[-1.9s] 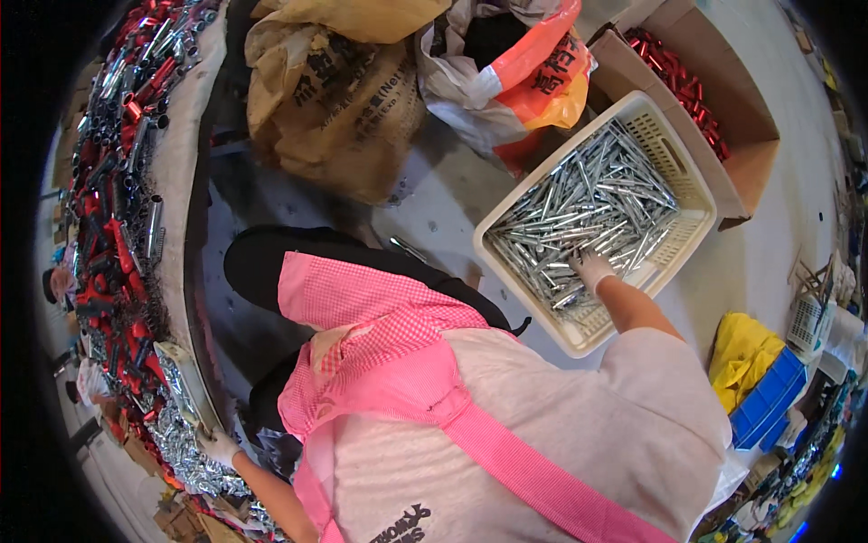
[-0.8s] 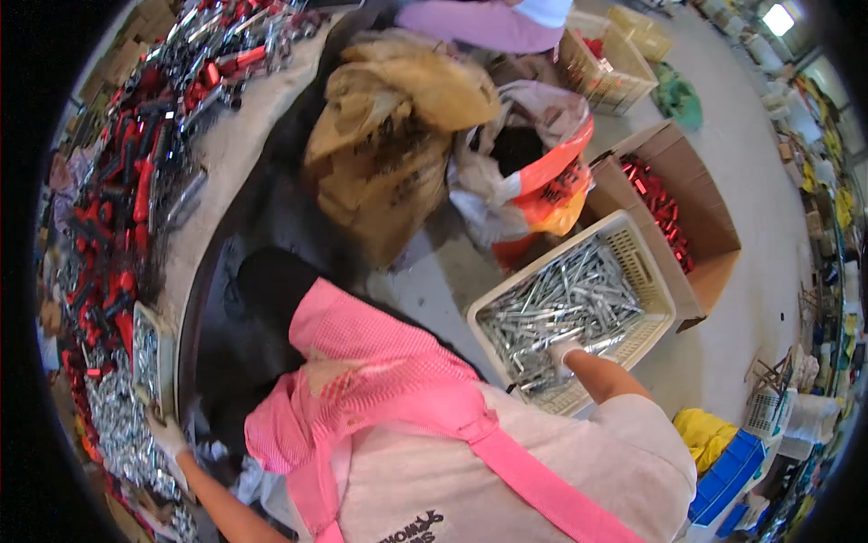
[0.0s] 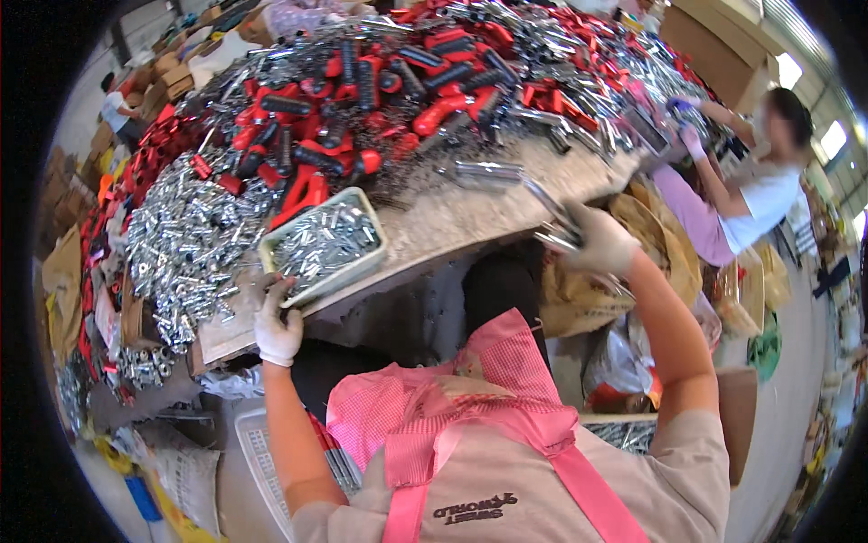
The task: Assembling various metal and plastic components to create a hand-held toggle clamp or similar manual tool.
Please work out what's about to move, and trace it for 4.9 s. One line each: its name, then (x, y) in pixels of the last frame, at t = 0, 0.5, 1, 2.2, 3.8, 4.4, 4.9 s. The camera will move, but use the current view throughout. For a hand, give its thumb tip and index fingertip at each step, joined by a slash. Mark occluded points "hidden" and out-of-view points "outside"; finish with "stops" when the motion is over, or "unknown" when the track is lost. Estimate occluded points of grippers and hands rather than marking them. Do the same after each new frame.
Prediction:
bunch of pointed steel rods: (563, 233) (433, 181) (440, 186) stops
short steel sleeve: hidden hidden hidden hidden (293, 260) (320, 303) (292, 310)
pointed steel rod: hidden hidden hidden hidden (369, 255) (339, 307) (309, 307)
left hand: (288, 314)/(289, 282) (299, 313)/(293, 285) (230, 250)/(227, 236) (237, 162)/(231, 169) (274, 247)/(282, 238) (292, 293)/(306, 281) (258, 306)/(267, 297)
right hand: (566, 257)/(562, 212) (439, 208)/(435, 180) (463, 187)/(462, 173) (462, 208)/(466, 193) (404, 262)/(391, 239) (371, 327)/(329, 309) (342, 311)/(325, 300)

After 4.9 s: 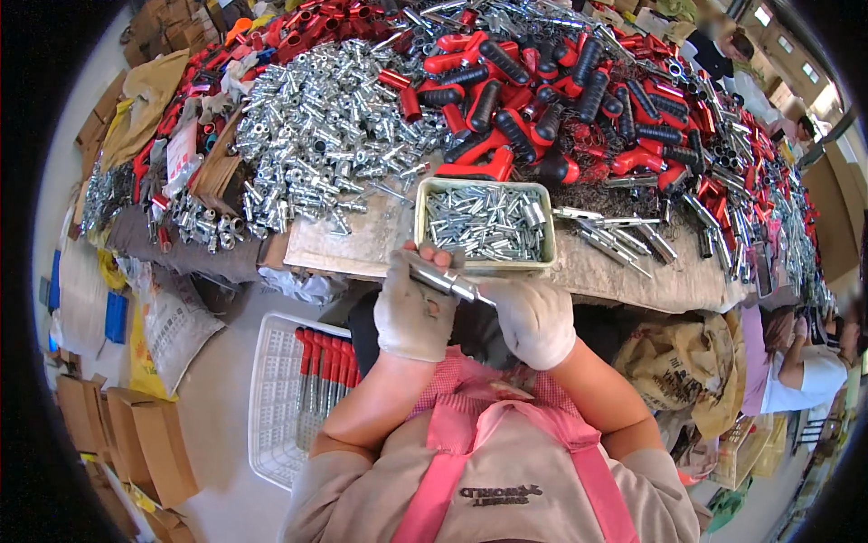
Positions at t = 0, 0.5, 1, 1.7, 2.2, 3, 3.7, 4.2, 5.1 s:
short steel sleeve: (433, 277) (415, 276) (442, 264) (452, 279) (419, 270) (445, 297) (421, 289) (478, 316) (425, 299)
pointed steel rod: (462, 289) (463, 303) (467, 285) (474, 294) (462, 302) (471, 316) (484, 323) (493, 328) (700, 255)
left hand: (395, 252)/(412, 249) (393, 254)/(409, 242) (424, 261)/(436, 244) (421, 253)/(439, 247) (382, 244)/(403, 234) (413, 272)/(430, 264) (391, 266)/(408, 260) (435, 285)/(450, 277) (406, 270)/(430, 265)
right hand: (499, 314)/(492, 298) (499, 329)/(492, 310) (512, 302)/(507, 276) (506, 323)/(508, 304) (515, 333)/(499, 337) (506, 341)/(505, 344) unknown

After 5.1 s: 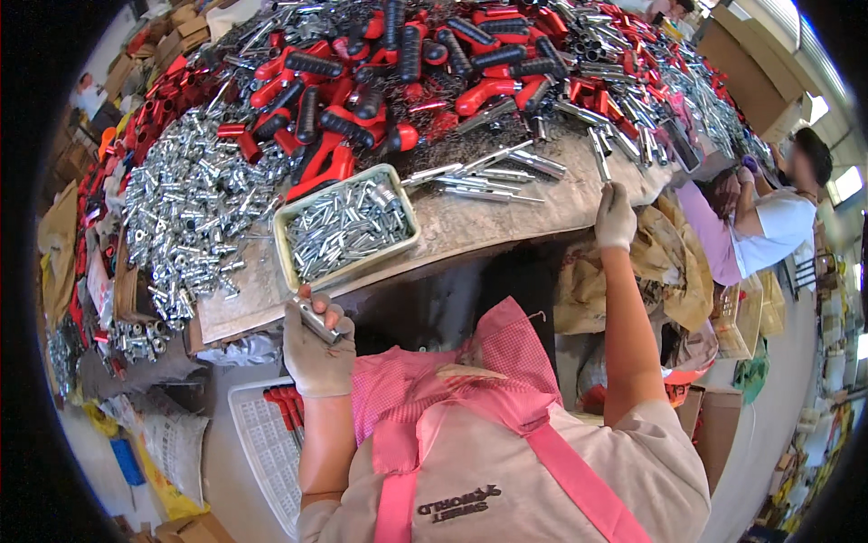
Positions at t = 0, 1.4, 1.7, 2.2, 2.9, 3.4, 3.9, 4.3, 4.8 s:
short steel sleeve: (315, 320) (374, 314) (361, 308) (357, 319) (314, 307) (374, 317) (421, 352) (479, 200) (498, 238)
pointed steel rod: hidden (394, 323) (386, 316) (378, 327) (376, 317) (400, 322) (436, 346) (480, 200) (509, 221)
left hand: (288, 302)/(305, 288) (334, 300)/(348, 283) (331, 306)/(343, 289) (315, 307)/(328, 292) (289, 306)/(292, 283) (355, 307)/(358, 290) (458, 347)/(436, 347) (505, 195)/(493, 197) (515, 247)/(497, 236)
right hand: (604, 189)/(606, 189) (429, 348)/(410, 333) (429, 325)/(410, 313) (418, 330)/(395, 316) (446, 300)/(434, 305) (430, 319)/(423, 306) (435, 330)/(419, 318) (529, 225)/(511, 214) (517, 219)/(512, 195)

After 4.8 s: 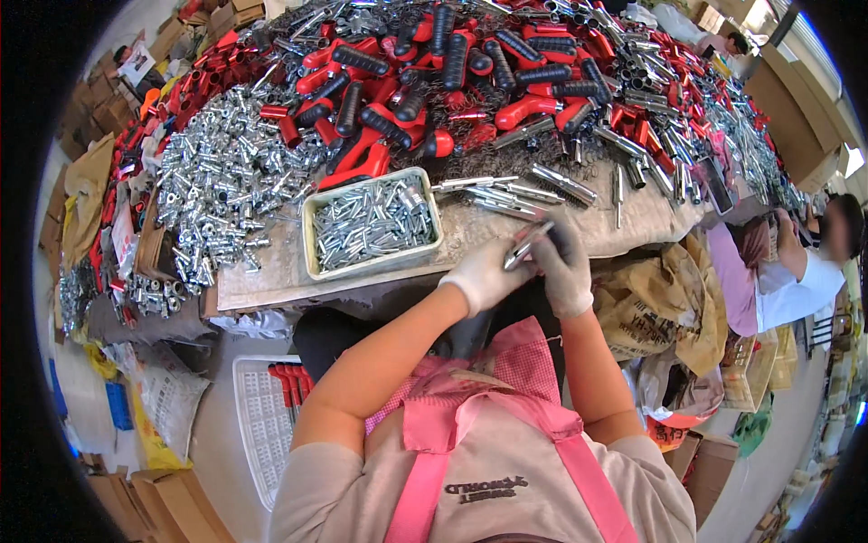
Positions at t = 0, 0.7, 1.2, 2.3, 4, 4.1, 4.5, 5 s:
short steel sleeve: (517, 255) (433, 335) (424, 319) (458, 296) (421, 363) (419, 363) (411, 376) hidden
pointed steel rod: (530, 240) (453, 299) (443, 281) (477, 285) (408, 375) (407, 375) (398, 390) (360, 363)
slotted chrome tube: hidden hidden hidden (494, 275) (458, 321) (456, 324) (430, 348) (366, 297)
left hand: (532, 267)/(517, 254) (435, 308)/(454, 299) (435, 293)/(445, 274) (459, 297)/(468, 286) (427, 330)/(452, 323) (426, 332)/(452, 325) (411, 340)/(446, 335) (347, 313)/(367, 306)
right hand: (537, 240)/(536, 215) (590, 182)/(592, 164) (604, 153)/(604, 144) (504, 279)/(492, 260) (465, 279)/(461, 297) (464, 280)/(460, 298) (433, 308)/(434, 315) (392, 221)/(394, 213)

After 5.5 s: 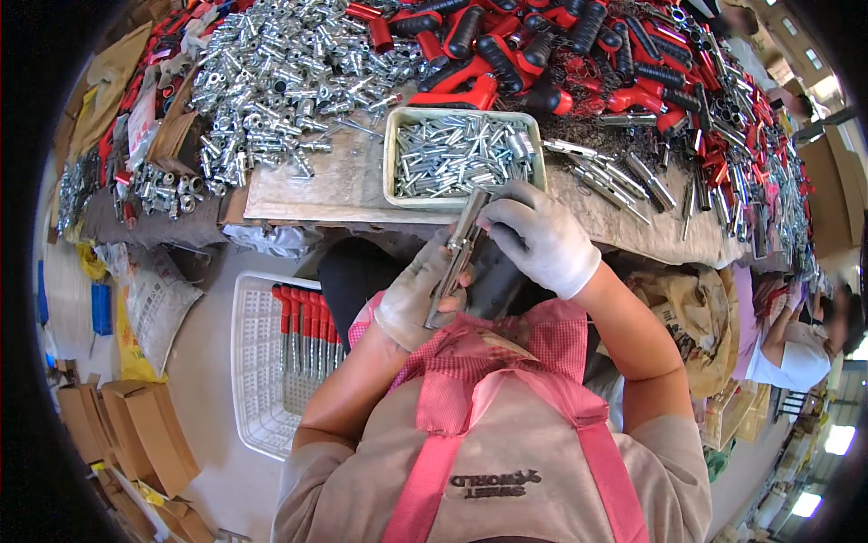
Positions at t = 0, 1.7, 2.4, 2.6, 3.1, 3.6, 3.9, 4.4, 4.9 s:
slotted chrome tube: (464, 235) (533, 241) (550, 268) (540, 296) (553, 253) (551, 268) (550, 277) hidden hidden
red metallic sleeve: hidden (694, 169) (642, 236) (595, 294) (537, 270) (556, 283) (534, 290) (490, 274) (500, 331)
dark coil spring: hidden hidden hidden hidden hidden (598, 273) (551, 278) (515, 249) (529, 322)
red and black pistol grip: hidden (682, 125) (682, 125) (682, 125) (682, 125) (682, 125) (682, 125) (693, 157) (594, 312)
left hand: (441, 248)/(465, 231) (538, 256)/(534, 238) (535, 297)/(531, 267) (548, 321)/(538, 286) (546, 301)/(534, 270) (559, 316)/(562, 255) (542, 312)/(536, 278) (503, 296)/(491, 269) (499, 357)/(499, 326)
right hand: (493, 233)/(488, 221) (713, 180)/(714, 166) (649, 252)/(644, 224) (601, 302)/(594, 279) (651, 206)/(658, 195) (611, 285)/(608, 269) (649, 169)/(651, 151) (691, 160)/(689, 151) (595, 340)/(588, 312)

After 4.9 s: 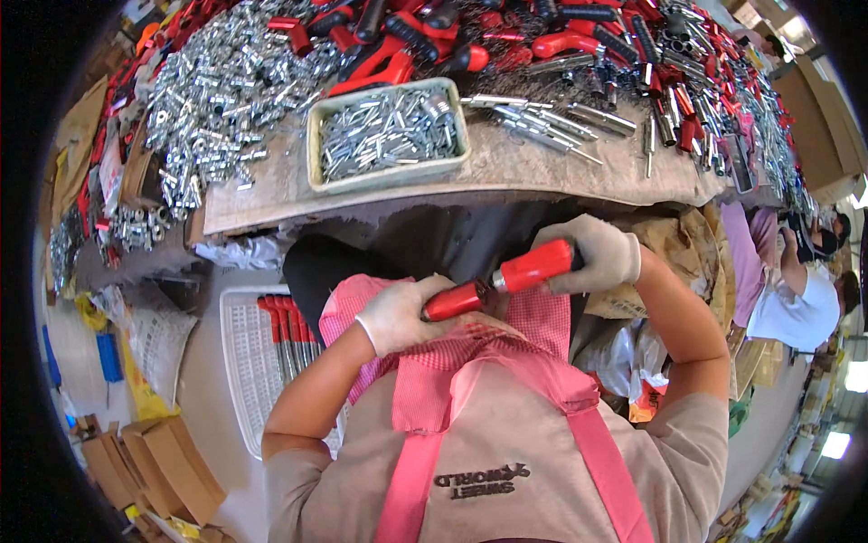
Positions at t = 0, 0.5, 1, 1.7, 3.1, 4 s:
red metallic sleeve: (453, 301) (454, 335) (442, 315) (446, 264) (475, 328) (458, 294)
red and black pistol grip: (540, 263) (509, 315) (507, 305) (507, 228) (536, 305) (531, 294)
left hand: (455, 329)/(453, 296) (454, 366)/(470, 336) (436, 328)/(440, 300) (455, 290)/(446, 252) (477, 355)/(485, 343) (446, 311)/(449, 286)
right hand: (549, 295)/(539, 266) (522, 308)/(502, 299) (509, 338)/(498, 311) (518, 254)/(516, 202) (541, 297)/(527, 287) (528, 321)/(519, 299)

